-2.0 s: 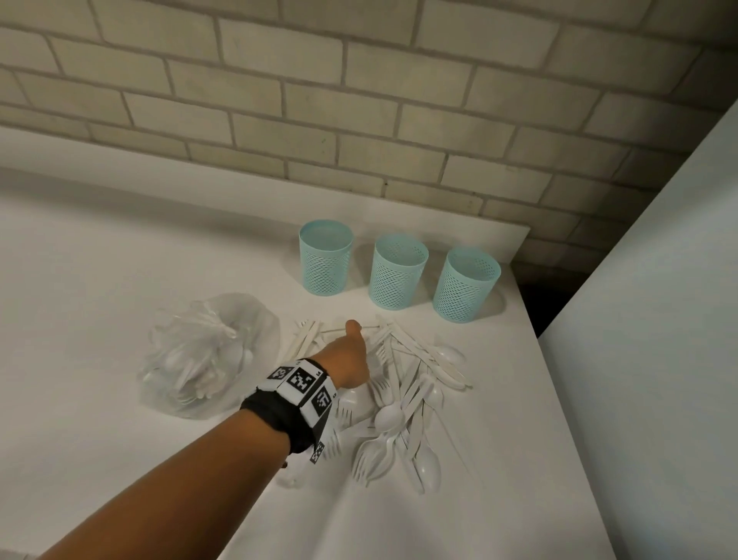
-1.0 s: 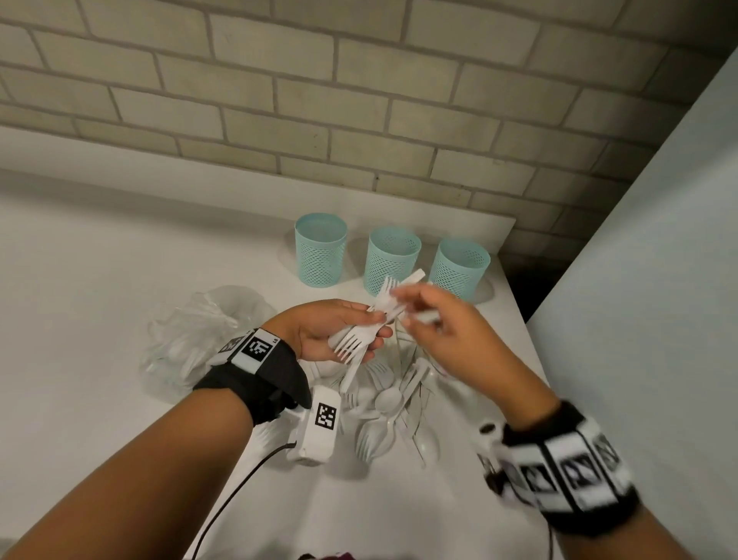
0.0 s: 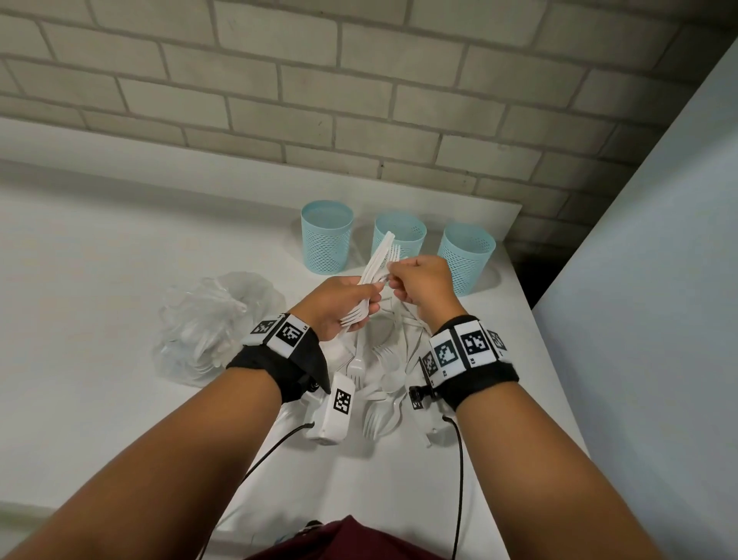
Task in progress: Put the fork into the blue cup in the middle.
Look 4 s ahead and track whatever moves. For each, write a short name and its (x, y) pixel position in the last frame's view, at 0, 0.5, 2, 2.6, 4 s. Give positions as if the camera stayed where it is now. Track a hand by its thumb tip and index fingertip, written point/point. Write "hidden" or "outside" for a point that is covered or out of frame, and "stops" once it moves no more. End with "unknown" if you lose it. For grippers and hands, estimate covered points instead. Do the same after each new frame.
bunch of white plastic forks: (367, 289) (365, 299) (394, 310) (450, 179) (416, 224)
bunch of white plastic spoons: hidden (381, 260) (355, 235) (355, 236) (390, 278)
left hand: (382, 285)/(383, 287) (371, 281)/(385, 297) (372, 259)/(368, 269) (339, 242)/(365, 253) (360, 247)/(359, 238)
right hand: (392, 266)/(393, 272) (456, 230)/(443, 242) (381, 271)/(374, 299) (447, 160)/(444, 162) (385, 283)/(375, 284)

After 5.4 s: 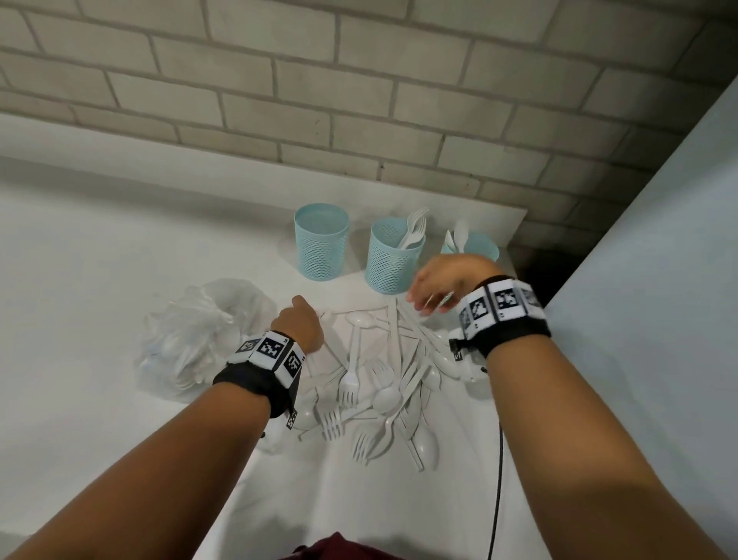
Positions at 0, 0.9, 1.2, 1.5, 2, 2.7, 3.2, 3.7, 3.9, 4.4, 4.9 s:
bunch of white plastic knives: hidden hidden (408, 290) (399, 283) (377, 290) (341, 269) (327, 266) (357, 285) (366, 286) (366, 287) (356, 307)
white plastic spoon: hidden hidden hidden hidden (367, 332) (359, 311) (381, 274) (513, 212) (492, 240) (480, 241) (468, 242)
long white plastic spoon: hidden hidden hidden (389, 439) (406, 480) stops
left hand: (309, 337)/(294, 308) (331, 335)/(326, 328) (352, 302)/(354, 303) (366, 278)/(374, 284) (377, 280)/(387, 283) (352, 276)/(355, 265) (341, 264)/(342, 253) (366, 278)/(374, 270) (376, 281)/(384, 275) (380, 288)/(387, 283) (375, 292)/(385, 293)
right hand: (408, 302)/(410, 299) (389, 320)/(400, 326) (396, 288)/(393, 290) (390, 265)/(388, 267) (379, 272)/(376, 263) (361, 319)/(360, 320) (402, 270)/(398, 280) (546, 197)/(537, 194) (517, 205)/(504, 216) (425, 191)/(423, 203) (399, 231)/(384, 242)

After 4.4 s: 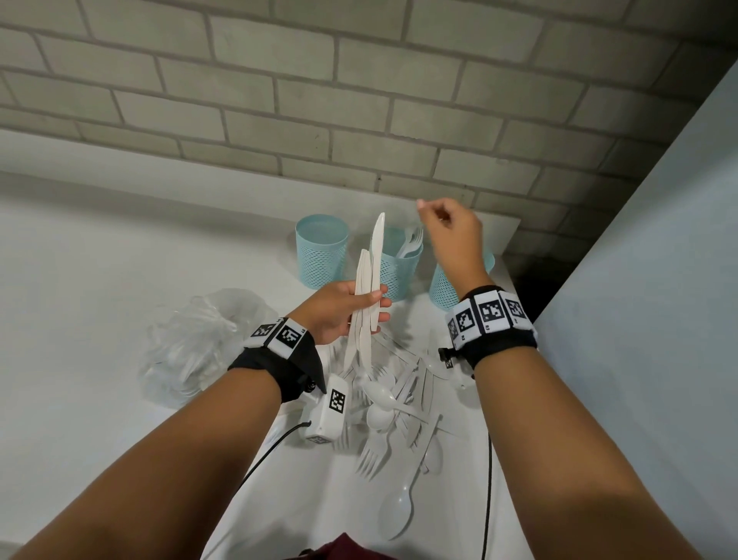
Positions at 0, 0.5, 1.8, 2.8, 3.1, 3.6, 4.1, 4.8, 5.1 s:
bunch of white plastic knives: (367, 294) (357, 314) (317, 298) (331, 286) (332, 286) (353, 281) (399, 269) (378, 272) (372, 271)
left hand: (380, 295)/(388, 291) (376, 299)/(385, 300) (333, 282)/(335, 284) (335, 261)/(344, 259) (332, 258)/(340, 255) (330, 264)/(337, 261) (358, 298)/(368, 298) (359, 296)/(372, 303) (352, 283)/(364, 289)
right hand: (422, 201)/(420, 213) (398, 240)/(383, 251) (428, 255)/(411, 273) (352, 305)/(353, 312) (350, 306)/(356, 325) (391, 277)/(395, 289) (418, 236)/(405, 245) (366, 239)/(361, 242) (352, 264)/(356, 274)

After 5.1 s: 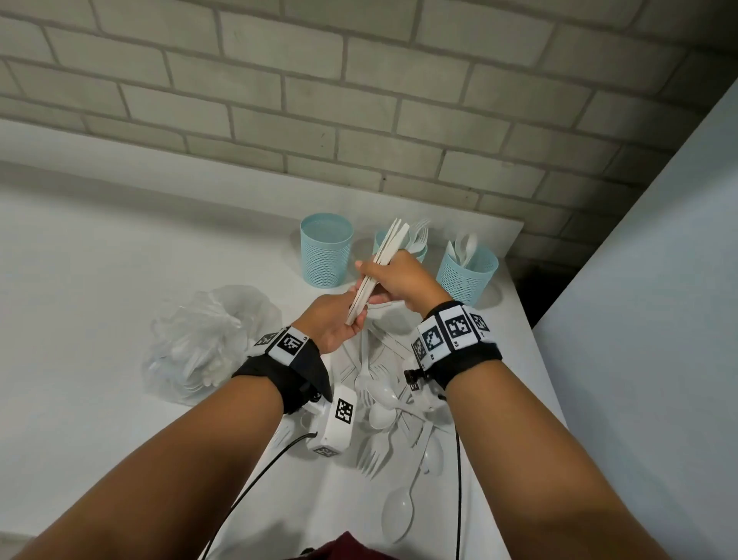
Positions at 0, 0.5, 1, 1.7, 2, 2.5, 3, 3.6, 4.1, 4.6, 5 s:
bunch of white plastic knives: (377, 271) (361, 177) (337, 223) (329, 227) stops
white plastic spoon: hidden hidden hidden hidden hidden hidden (384, 319) (364, 308) (384, 265) (391, 264) (411, 260)
left hand: (356, 283)/(369, 289) (322, 309)/(325, 305) (355, 337)/(324, 303) (362, 344)/(330, 308) (348, 334)/(324, 312) (364, 336)/(362, 332) (364, 323)/(357, 320) (335, 319)/(342, 310) (362, 299)/(371, 309) (374, 298)/(392, 301) (381, 291)/(377, 284)
right hand: (358, 263)/(361, 274) (349, 165)/(345, 176) (319, 207)/(328, 203) (381, 341)/(404, 332) (392, 343)/(404, 333) (382, 334)/(392, 330) (369, 329)/(378, 330) (361, 317)/(371, 331) (375, 270)/(370, 272) (373, 271)/(371, 265) (385, 271)/(397, 258)

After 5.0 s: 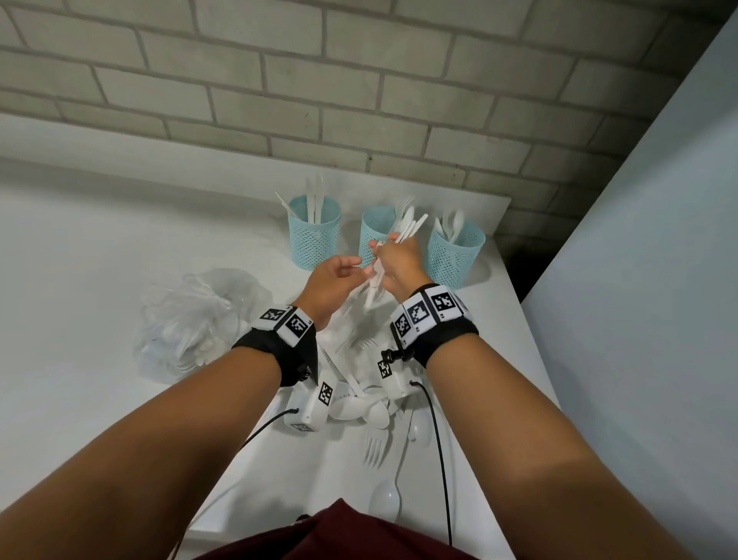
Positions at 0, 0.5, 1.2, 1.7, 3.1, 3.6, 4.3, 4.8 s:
white plastic spoon: hidden (343, 260) (329, 254) (350, 259) (362, 274) (367, 264) (483, 217) (485, 215)
white plastic spoon: (398, 237) (409, 241) (363, 258) (370, 250) (412, 256) (411, 258) (485, 219) (487, 217)
white plastic fork: hidden hidden hidden hidden hidden hidden (359, 285) (366, 261)
pair of white plastic knives: hidden hidden hidden hidden (361, 299) (358, 300) (369, 277) (372, 250)
left hand: (369, 267)/(365, 261) (335, 256)/(333, 259) (357, 253)/(372, 257) (368, 259)/(385, 267) (368, 285)/(383, 291) (367, 282)/(384, 289) (377, 265)/(391, 268) (382, 240)/(386, 237)
right hand: (373, 249)/(385, 236) (395, 236)/(394, 233) (351, 259)/(340, 258) (364, 239)/(342, 255) (386, 224)/(380, 236) (380, 239)/(384, 247) (505, 183)/(494, 191) (493, 178)/(488, 191)

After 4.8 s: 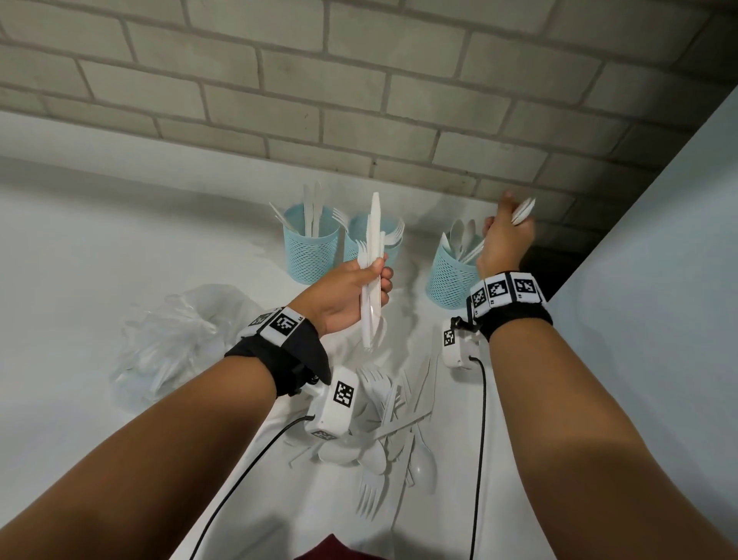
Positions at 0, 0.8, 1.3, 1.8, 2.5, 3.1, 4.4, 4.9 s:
white plastic spoon: (498, 233) (473, 244) stops
white plastic spoon: (500, 236) (476, 244) stops
white plastic fork: hidden (365, 274) (377, 272) (418, 249) (409, 271) (426, 256) (396, 222) (380, 243)
white plastic fork: (366, 283) (338, 272) (329, 275) (339, 281) (353, 310) (370, 266) (392, 225) (377, 243)
pair of white plastic knives: (372, 271) (340, 259) (332, 262) (342, 275) (346, 306) (340, 277) (328, 280) (335, 285)
left hand: (384, 261)/(388, 258) (362, 260)/(362, 232) (347, 255)/(352, 239) (355, 267)/(367, 258) (378, 303)/(397, 288) (349, 262)/(366, 267) (333, 249)/(349, 241) (345, 254)/(366, 257)
right hand: (508, 192)/(502, 207) (369, 262)/(370, 278) (382, 283)/(380, 287) (429, 236)/(428, 240) (378, 259)/(375, 267) (412, 234)/(408, 241) (388, 191)/(403, 182) (341, 197)/(346, 205)

